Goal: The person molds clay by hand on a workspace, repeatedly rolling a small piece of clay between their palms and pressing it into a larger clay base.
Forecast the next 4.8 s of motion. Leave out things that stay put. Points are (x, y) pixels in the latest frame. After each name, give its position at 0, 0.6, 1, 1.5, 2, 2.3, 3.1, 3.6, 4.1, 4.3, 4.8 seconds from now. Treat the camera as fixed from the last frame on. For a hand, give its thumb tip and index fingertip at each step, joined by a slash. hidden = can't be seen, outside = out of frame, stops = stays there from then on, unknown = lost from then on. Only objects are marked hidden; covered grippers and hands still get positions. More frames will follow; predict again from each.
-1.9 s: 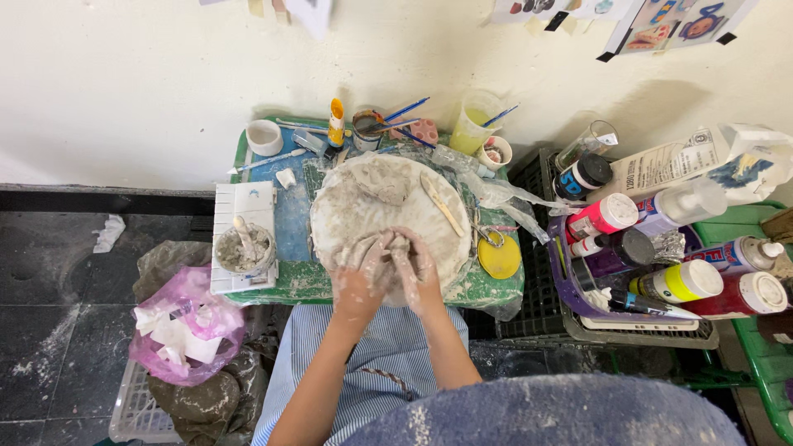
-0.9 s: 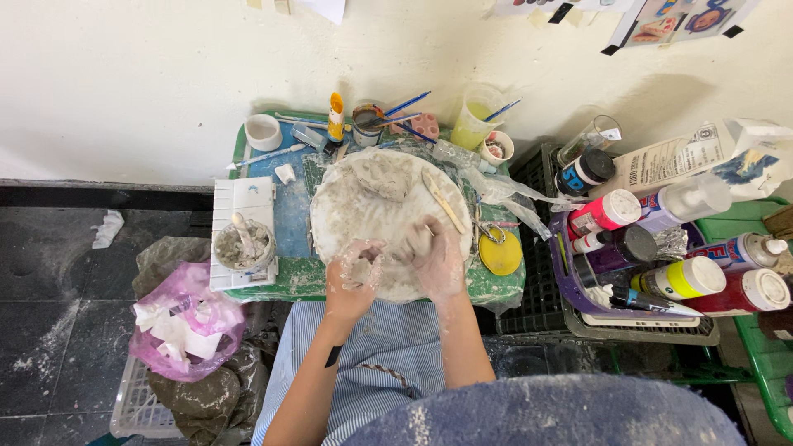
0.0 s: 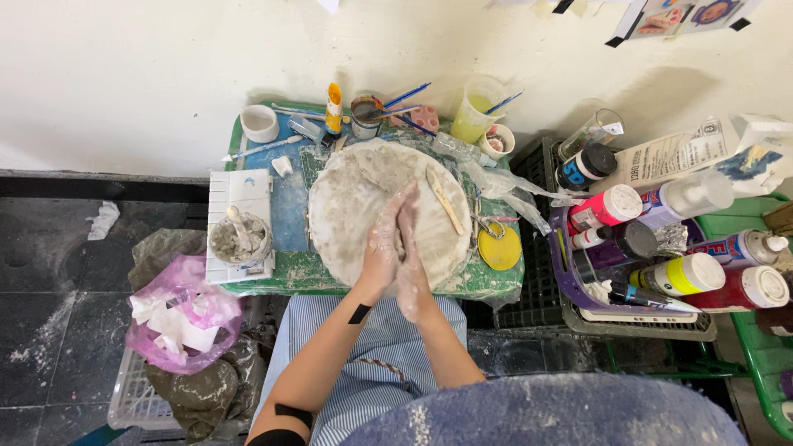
small gray clay ball: (399, 248) (390, 262) (384, 273) (375, 287) (405, 281) (416, 282) hidden hidden hidden (412, 265) (407, 275)
left hand: (391, 224)/(403, 197) (361, 223)/(380, 192) (348, 236)/(355, 197) (327, 238)/(359, 192) (339, 261)/(385, 208) (402, 245)/(408, 199) (374, 242)/(377, 198) (391, 241)/(396, 198) (394, 245)/(409, 225) (371, 249)/(390, 215) (388, 254)/(408, 217)
right hand: (394, 268)/(404, 212) (376, 306)/(395, 240) (370, 284)/(371, 233) (374, 304)/(371, 242) (397, 275)/(409, 222) (428, 275)/(442, 223) (355, 349)/(358, 264) (399, 342)/(418, 252) (394, 295)/(408, 246) (426, 240)/(437, 195) (466, 280)/(458, 209)

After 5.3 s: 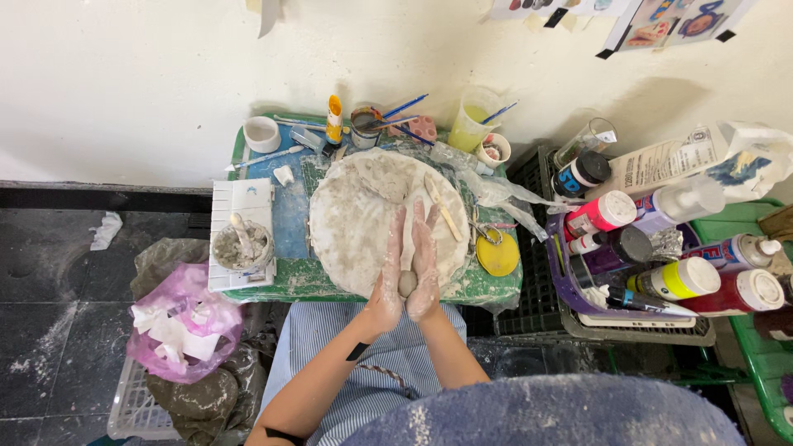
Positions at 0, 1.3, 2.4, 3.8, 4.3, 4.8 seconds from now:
small gray clay ball: (408, 282) (389, 284) (377, 269) (396, 244) stops
left hand: (393, 260)/(396, 216) (307, 247)/(374, 199) (317, 276)/(347, 201) (374, 182)/(367, 158) (356, 199)/(349, 177) (365, 225)/(362, 203)
right hand: (428, 267)/(418, 218) (459, 284)/(431, 213) (378, 289)/(382, 259) (398, 195)/(404, 169) (442, 189)/(442, 181) (384, 243)/(390, 218)

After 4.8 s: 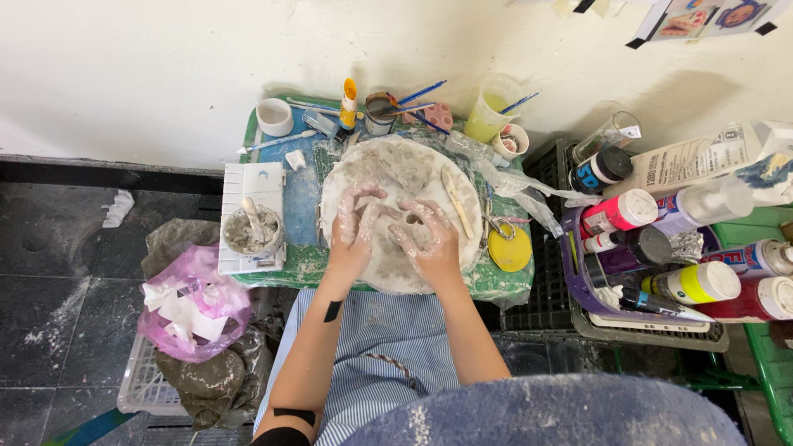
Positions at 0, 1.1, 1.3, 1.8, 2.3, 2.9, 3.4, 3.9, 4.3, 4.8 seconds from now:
small gray clay ball: (408, 234) (408, 234) (408, 234) (408, 234) (420, 231) (385, 267) (419, 285) (427, 288) (406, 276) (408, 274)
left hand: (377, 212)/(375, 190) (373, 237)/(368, 208) (389, 253)/(382, 226) (403, 272)/(394, 255) (382, 258)/(385, 225) (371, 223)/(416, 211) (404, 262)/(410, 223) (409, 293)/(431, 239) (377, 239)/(391, 194) (363, 249)/(395, 201)
right hand: (396, 232)/(403, 207) (416, 196)/(421, 158) (417, 199)/(420, 155) (408, 251)/(416, 224) (406, 247)/(425, 226) (428, 288)/(427, 230) (480, 275)/(449, 214) (514, 266)/(484, 207) (424, 254)/(440, 207) (456, 295)/(448, 212)

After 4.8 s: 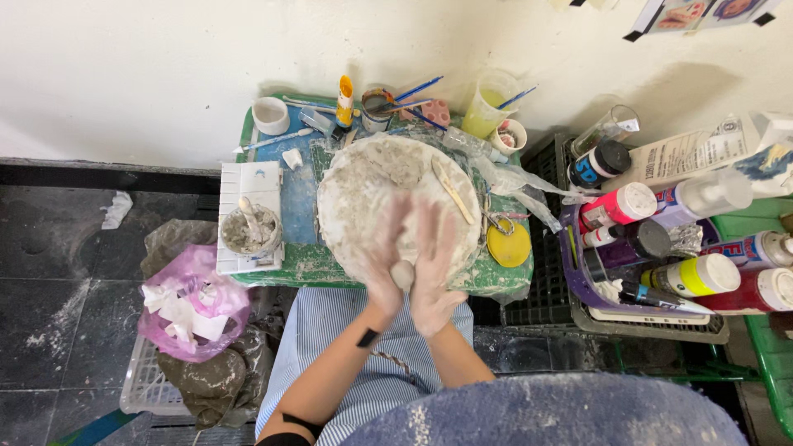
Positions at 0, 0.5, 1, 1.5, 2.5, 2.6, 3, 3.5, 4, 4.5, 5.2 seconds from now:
small gray clay ball: (403, 274) (387, 253) (375, 277) (398, 287) (404, 265) (416, 263) (414, 263) (418, 253) (421, 270) (402, 259) (398, 247)
left hand: (357, 249)/(390, 200) (350, 225)/(390, 198) (328, 224)/(386, 190) (379, 245)/(393, 205) (374, 229)/(412, 221) (395, 247)/(418, 244) (396, 248)/(418, 254) (394, 250)/(413, 246) (406, 270)/(413, 262) (403, 268)/(400, 233) (400, 268)/(393, 230)
right hand: (451, 294)/(443, 209) (442, 250)/(447, 209) (380, 303)/(381, 259) (401, 231)/(396, 202) (384, 286)/(398, 250) (390, 278)/(414, 245) (390, 282)/(400, 247) (396, 264)/(407, 243) (383, 287)/(401, 253) (447, 251)/(431, 262) (425, 263)/(410, 233)

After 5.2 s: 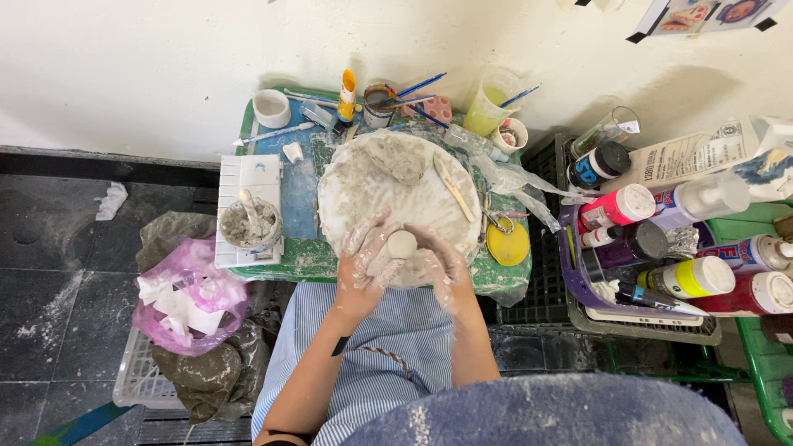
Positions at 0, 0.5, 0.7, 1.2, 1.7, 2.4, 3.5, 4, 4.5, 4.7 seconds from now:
small gray clay ball: (401, 244) (407, 250) (409, 253) (406, 261) (404, 264) (358, 235) hidden hidden hidden hidden
left hand: (403, 265)/(396, 227) (405, 269)/(398, 232) (405, 273)/(400, 234) (416, 283)/(408, 245) (411, 286)/(399, 242) (369, 254)/(359, 221) (397, 229)/(385, 199) (359, 231)/(348, 192) (342, 228)/(332, 196) (345, 234)/(338, 204)
right hand: (428, 260)/(413, 230) (418, 261)/(421, 241) (432, 257)/(426, 239) (418, 259)/(410, 242) (410, 274)/(412, 237) (430, 188)/(434, 185) (421, 176)/(431, 148) (370, 186)/(370, 145) (354, 216)/(359, 190) (369, 191)/(369, 148)

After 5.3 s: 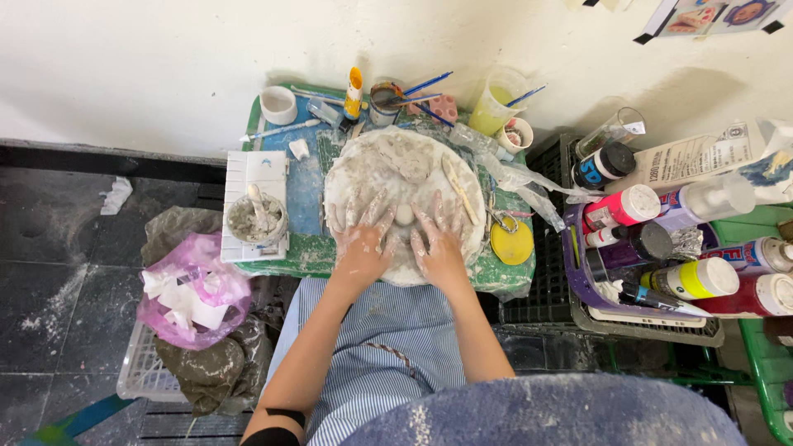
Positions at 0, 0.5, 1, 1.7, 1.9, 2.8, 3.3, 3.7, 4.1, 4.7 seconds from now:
small gray clay ball: (404, 214) (404, 214) (404, 214) (407, 214) (406, 215) (401, 251) (397, 273) hidden hidden hidden
left hand: (390, 247)/(382, 224) (391, 242)/(383, 216) (391, 249)/(384, 224) (379, 252)/(373, 225) (375, 241)/(372, 206) (355, 235)/(398, 212) (351, 227)/(408, 206) (346, 228)/(402, 212) (359, 238)/(417, 213) (346, 239)/(399, 213)
right hand: (413, 236)/(414, 207) (416, 233)/(428, 206) (404, 239)/(417, 210) (405, 230)/(408, 203) (405, 229)/(410, 205) (389, 246)/(392, 200) (394, 272)/(423, 199) (376, 280)/(398, 210) (394, 288)/(402, 210) (418, 245)/(422, 199)

